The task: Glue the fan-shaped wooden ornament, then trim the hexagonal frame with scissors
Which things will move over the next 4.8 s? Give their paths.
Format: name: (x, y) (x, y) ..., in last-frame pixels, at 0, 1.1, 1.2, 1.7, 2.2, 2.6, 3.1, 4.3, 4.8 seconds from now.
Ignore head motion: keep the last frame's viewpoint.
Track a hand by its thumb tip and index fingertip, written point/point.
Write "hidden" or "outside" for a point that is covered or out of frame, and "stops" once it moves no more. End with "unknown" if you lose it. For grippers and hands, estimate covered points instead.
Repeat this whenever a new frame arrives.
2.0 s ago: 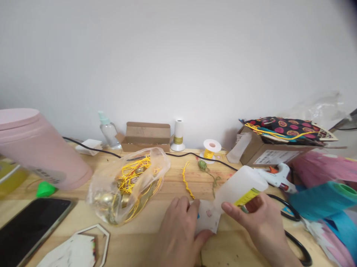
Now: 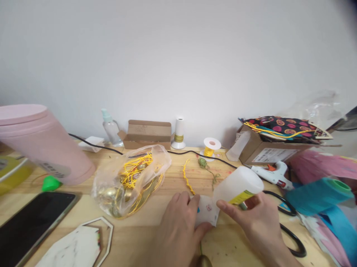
white glue bottle with yellow label: (238, 188) (259, 179) (259, 179) (259, 181) (267, 180) (273, 180) (274, 178) (275, 176) (271, 177)
left hand: (206, 223)/(201, 207) (206, 221)/(202, 202) (205, 222)/(202, 202) (188, 189)/(195, 188) (197, 200)/(197, 185) (195, 195)/(200, 191) (206, 183)/(199, 196) (211, 203)/(220, 201) (205, 232)/(213, 209)
right hand: (218, 197)/(225, 191) (252, 179)/(249, 174) (257, 178)/(254, 171) (261, 179)/(256, 176) (270, 178)/(261, 172) (277, 177)/(267, 173) (278, 177)/(268, 172) (278, 175)/(268, 170) (275, 174)/(264, 170)

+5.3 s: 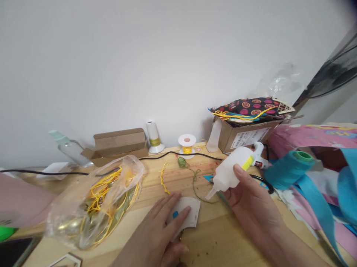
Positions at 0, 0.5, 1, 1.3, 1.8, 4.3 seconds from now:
white glue bottle with yellow label: (233, 168) (232, 169) (233, 169) (233, 169) (241, 167) (225, 180)
left hand: (181, 242)/(188, 210) (184, 240)/(190, 207) (181, 237)/(189, 208) (181, 241)/(188, 208) (149, 213)/(151, 218) (105, 194)/(103, 201)
right hand: (234, 164)/(228, 161) (234, 166)/(228, 163) (234, 166)/(228, 162) (232, 166)/(229, 162) (251, 158)/(233, 154) (231, 173)/(215, 167)

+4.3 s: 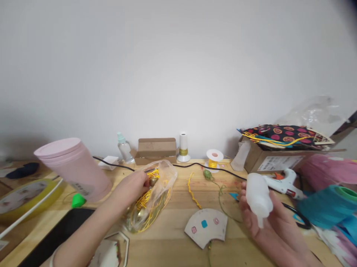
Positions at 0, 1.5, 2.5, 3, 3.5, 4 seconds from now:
white glue bottle with yellow label: (259, 197) (223, 200) (221, 202) (222, 201) (221, 202) (225, 199)
left hand: (147, 187)/(146, 193) (193, 237)/(198, 230) (191, 238)/(198, 230) (193, 237)/(200, 227) stops
right hand: (267, 191)/(247, 183) (207, 214)/(216, 205) (206, 216)/(215, 206) (207, 215)/(216, 208) (206, 217)/(216, 207) (209, 213)/(217, 203)

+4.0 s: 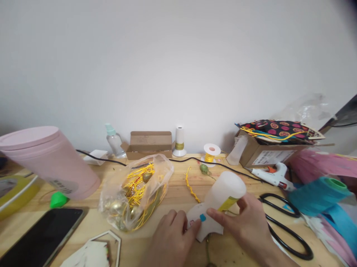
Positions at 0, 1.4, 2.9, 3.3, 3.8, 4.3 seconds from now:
white glue bottle with yellow label: (224, 194) (243, 176) (248, 174) stops
left hand: (190, 233)/(197, 221) (197, 215)/(202, 207) (195, 247)/(203, 216) (189, 238)/(199, 211) (202, 249)/(206, 214) (195, 242)/(200, 208)
right hand: (208, 208)/(216, 197) (235, 178)/(235, 174) (240, 177)/(239, 173) stops

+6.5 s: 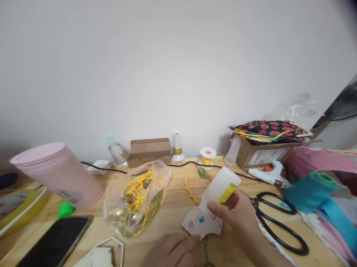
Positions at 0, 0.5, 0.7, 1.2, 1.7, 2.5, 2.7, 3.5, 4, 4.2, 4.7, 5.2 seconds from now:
white glue bottle with yellow label: (220, 190) (209, 199) (208, 200) (206, 202) (209, 200) (209, 201) (224, 182) (234, 177) (236, 177) stops
right hand: (208, 203)/(213, 192) (193, 216)/(201, 204) (194, 216)/(201, 207) (192, 219)/(201, 208) (195, 216)/(203, 206) (195, 217)/(204, 204) (215, 190)/(218, 183) (234, 174)/(230, 173) (237, 174)/(232, 172) stops

